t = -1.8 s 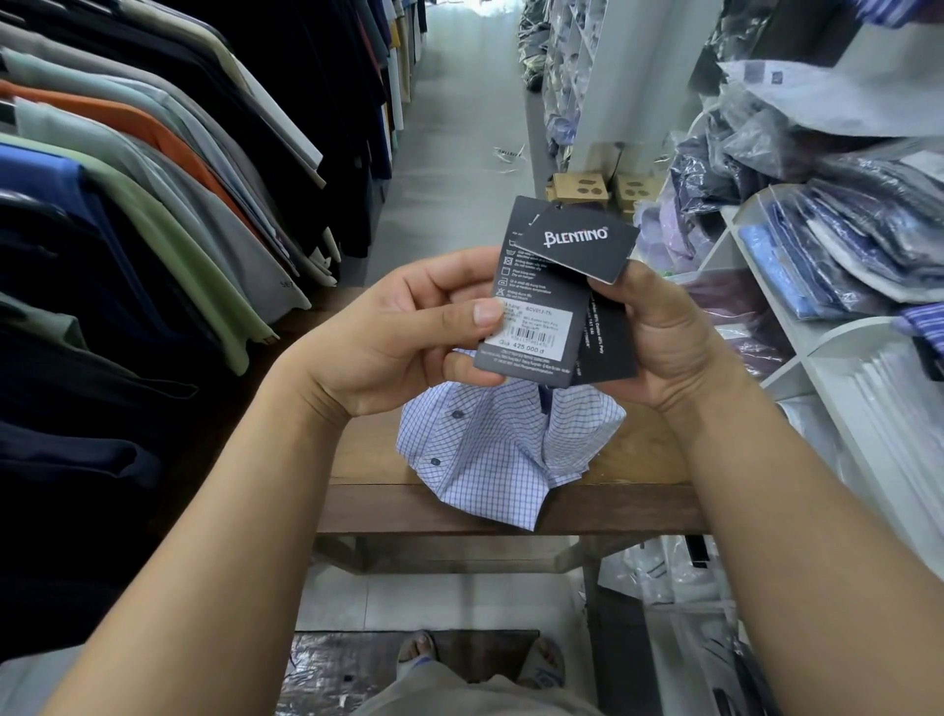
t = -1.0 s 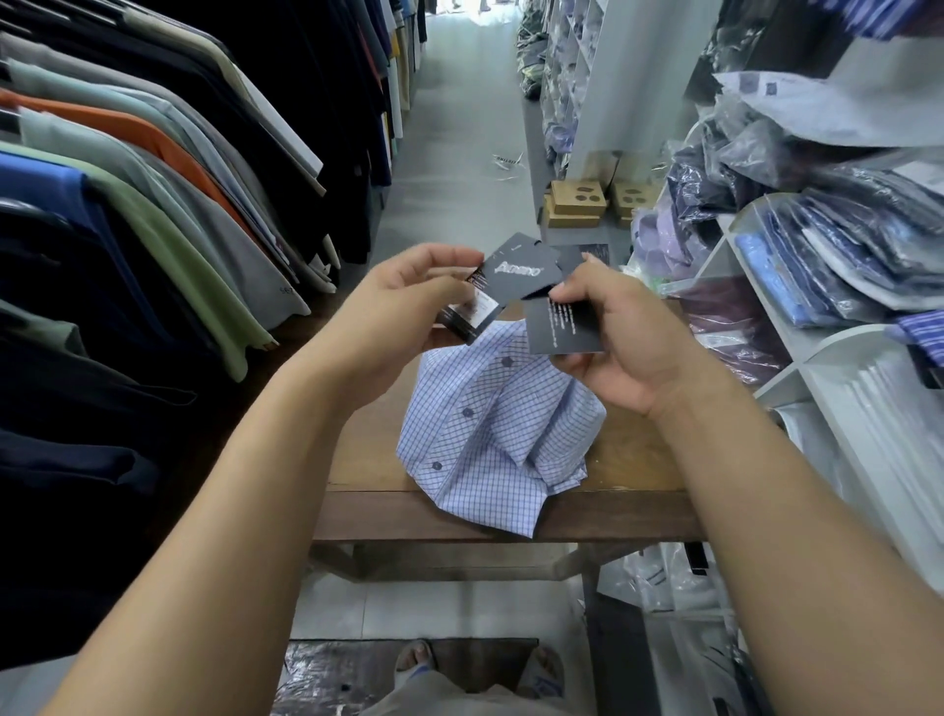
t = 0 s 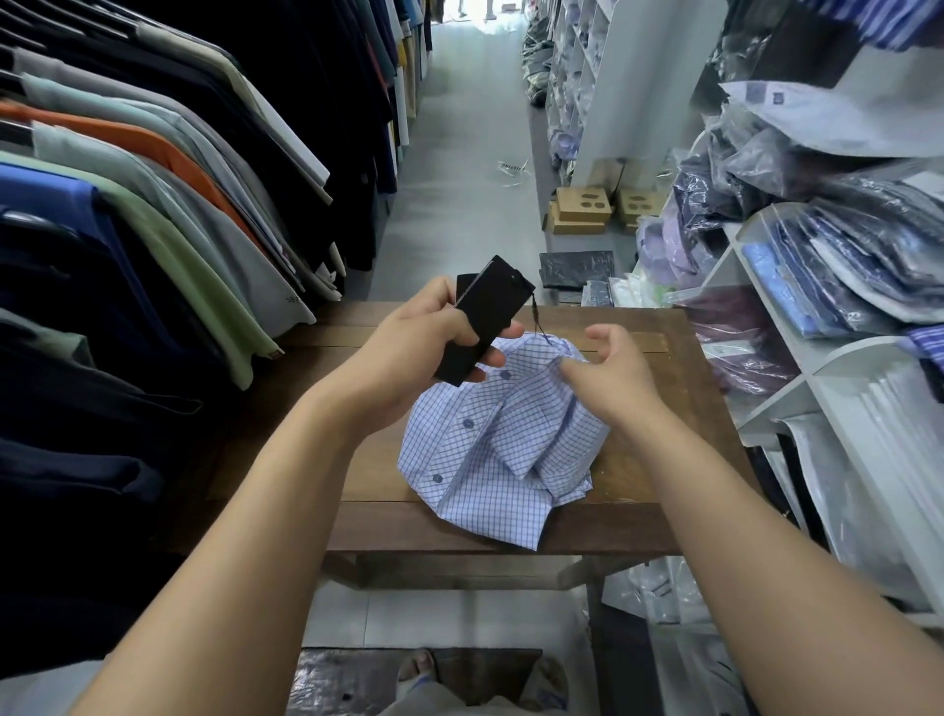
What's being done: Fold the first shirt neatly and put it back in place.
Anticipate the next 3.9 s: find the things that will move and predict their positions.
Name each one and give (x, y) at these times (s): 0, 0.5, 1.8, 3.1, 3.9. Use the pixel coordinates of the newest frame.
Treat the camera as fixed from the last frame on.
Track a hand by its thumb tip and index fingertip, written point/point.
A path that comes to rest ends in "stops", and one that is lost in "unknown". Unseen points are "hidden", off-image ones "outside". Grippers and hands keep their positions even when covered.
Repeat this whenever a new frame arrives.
light blue checked shirt: (501, 437) (488, 437) (495, 458) (496, 454) (504, 456)
bunch of black hang tags: (484, 316) (465, 275) (459, 435) (440, 424) hidden
left hand: (466, 335)/(486, 303) (468, 291)/(443, 290) (482, 410)/(460, 388) (463, 315)/(473, 340) (538, 398)/(512, 369)
right hand: (560, 358)/(579, 333) (548, 376)/(560, 390) (528, 313)/(518, 320) (514, 321)/(513, 334) (519, 317)/(513, 328)

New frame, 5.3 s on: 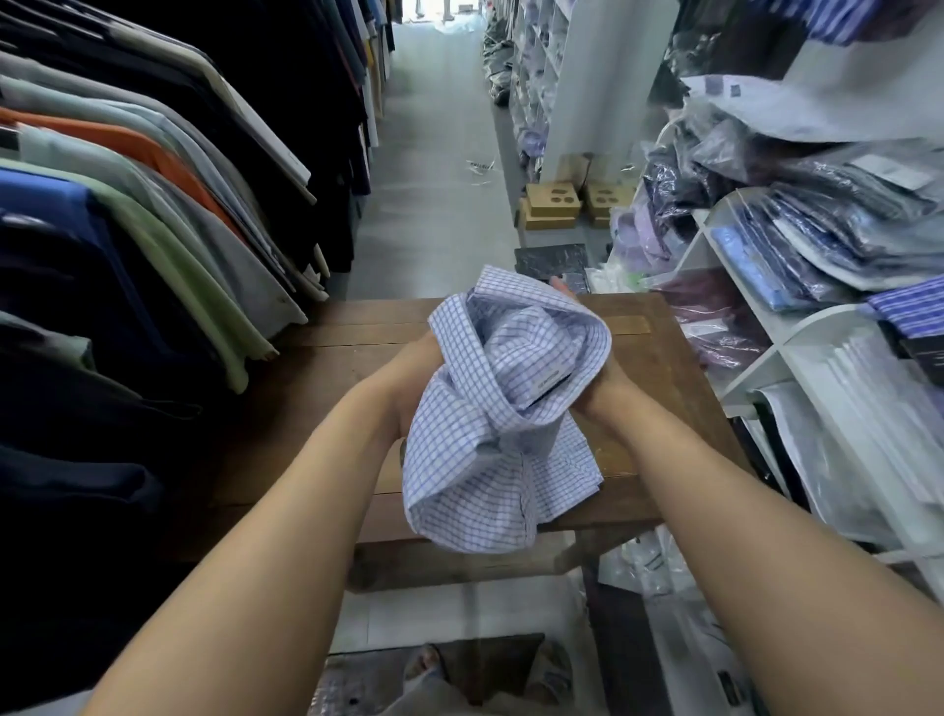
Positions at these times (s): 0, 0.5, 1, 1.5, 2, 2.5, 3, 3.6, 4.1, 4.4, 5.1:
light blue checked shirt: hidden hidden (482, 423) (471, 418) (521, 464) (581, 713) (467, 692) (518, 560) (498, 444) (505, 438) (490, 438)

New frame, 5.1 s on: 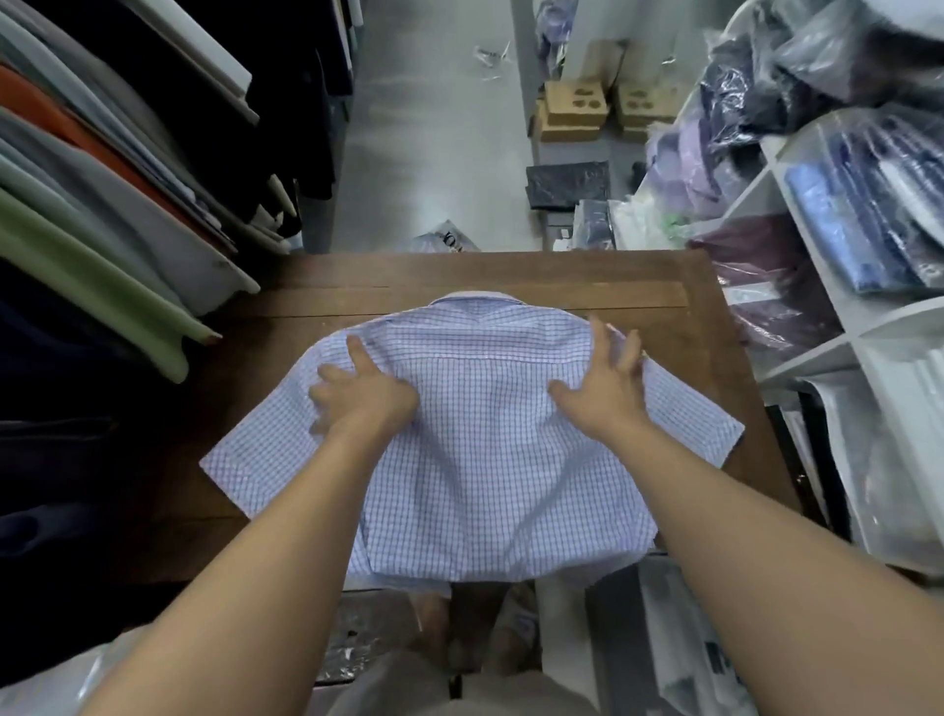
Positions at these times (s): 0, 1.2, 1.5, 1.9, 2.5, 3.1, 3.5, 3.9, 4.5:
light blue checked shirt: (484, 443) (463, 444) (469, 439) (469, 420) (470, 415) (481, 420) (471, 436) (453, 432) (455, 433)
left hand: (398, 376)/(346, 338) (351, 384)/(303, 371) (326, 351)/(321, 350) (350, 316)/(310, 313) (337, 403)/(285, 381) (381, 476)/(308, 459) (352, 515)/(298, 487) (280, 514)/(248, 510) (270, 403)/(260, 411)
right hand: (550, 381)/(596, 320) (574, 368)/(590, 356) (599, 323)/(600, 313) (569, 304)/(610, 282) (573, 380)/(621, 352) (546, 444)/(580, 395) (544, 468)/(568, 418) (415, 491)/(424, 435) (357, 353)/(369, 334)

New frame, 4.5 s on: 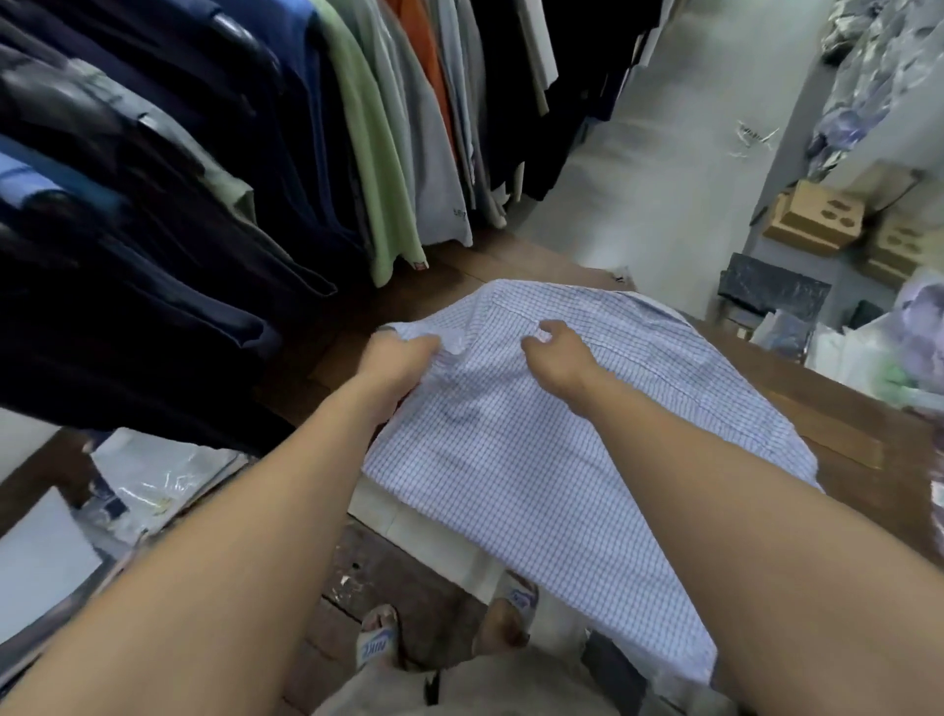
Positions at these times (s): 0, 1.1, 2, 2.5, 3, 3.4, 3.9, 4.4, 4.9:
light blue checked shirt: (568, 450) (606, 474) (612, 488) (615, 492) (620, 492) (629, 478) stops
left hand: (439, 338)/(425, 339) (498, 392)/(500, 399) (438, 497)/(417, 501) (409, 572)/(423, 537) (465, 566)/(489, 529) (476, 496)/(472, 490) (506, 482)/(487, 474) (494, 479)/(497, 456) (522, 444)/(517, 452)
right hand: (525, 335)/(537, 326) (601, 338)/(608, 305) (512, 407)/(536, 360) (541, 398)/(560, 351) (602, 355)/(596, 335) (578, 342)/(582, 322) (576, 339)/(576, 320) (561, 355)/(582, 325) (540, 367)/(545, 313)

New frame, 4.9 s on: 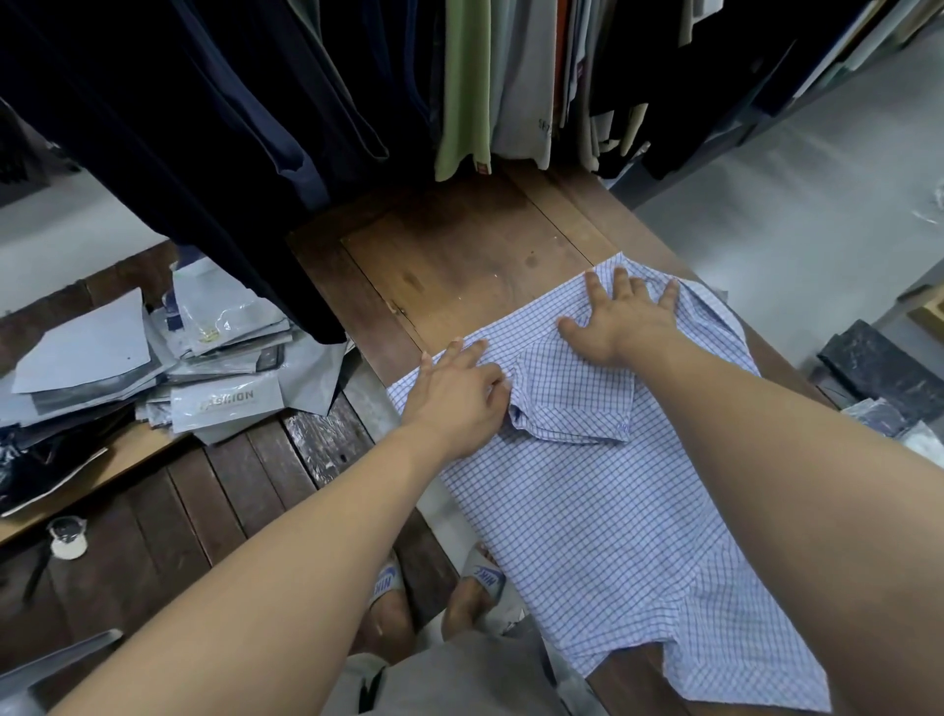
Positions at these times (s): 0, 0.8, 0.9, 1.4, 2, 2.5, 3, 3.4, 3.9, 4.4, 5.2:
light blue checked shirt: (602, 461) (593, 462) (593, 460) (592, 456) (580, 454) (586, 451) (595, 451) (604, 441) (609, 442) (582, 429) (575, 417)
left hand: (505, 376)/(501, 387) (380, 395)/(373, 394) (384, 413)/(378, 395) (423, 448)/(421, 435) (378, 402)/(386, 406) (506, 345)/(507, 332) (648, 411)/(661, 390) (676, 517)/(700, 464) (755, 467)/(713, 461) (689, 419)/(651, 436) (639, 517)/(669, 497)
right hand: (561, 316)/(592, 267) (503, 370)/(533, 321) (501, 386)/(528, 328) (447, 384)/(469, 338) (437, 419)/(457, 366) (621, 370)/(638, 355) (759, 497)/(805, 487) (777, 603)/(824, 615) (760, 492)/(746, 489) (646, 422)/(641, 422) (610, 566)/(604, 615)

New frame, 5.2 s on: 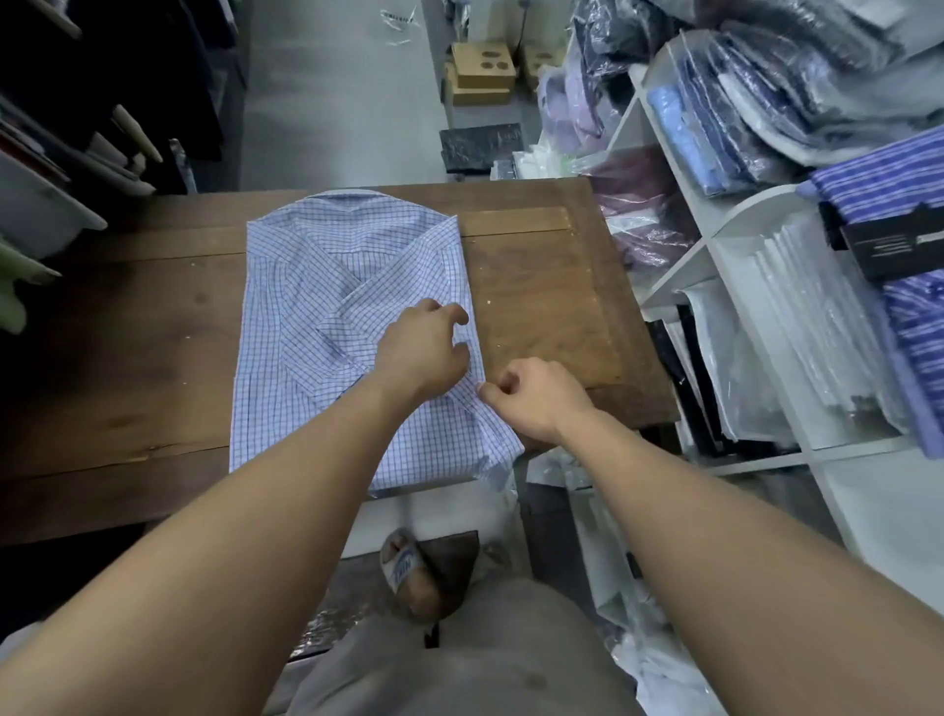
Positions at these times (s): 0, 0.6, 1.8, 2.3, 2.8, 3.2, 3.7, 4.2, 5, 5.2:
light blue checked shirt: (361, 343) (370, 351) (373, 366) (373, 361) (372, 351) (376, 349) (366, 358) (354, 362) stops
left hand: (457, 342)/(457, 315) (462, 377)/(469, 347) (432, 331)/(426, 301) (393, 277)/(397, 265) (360, 290)/(349, 280) (372, 282)/(368, 267) (389, 303)/(378, 260) (360, 279)/(372, 240) (369, 289)/(362, 250) (310, 298)/(302, 271)
right hand: (478, 382)/(507, 407) (502, 432)/(516, 441) (457, 512)/(486, 506) (475, 422)/(492, 395) (457, 400)/(484, 392) (488, 465)/(526, 492) (462, 479)/(476, 510) (423, 492)/(444, 521) (466, 437)/(472, 442) (445, 422)/(453, 409)

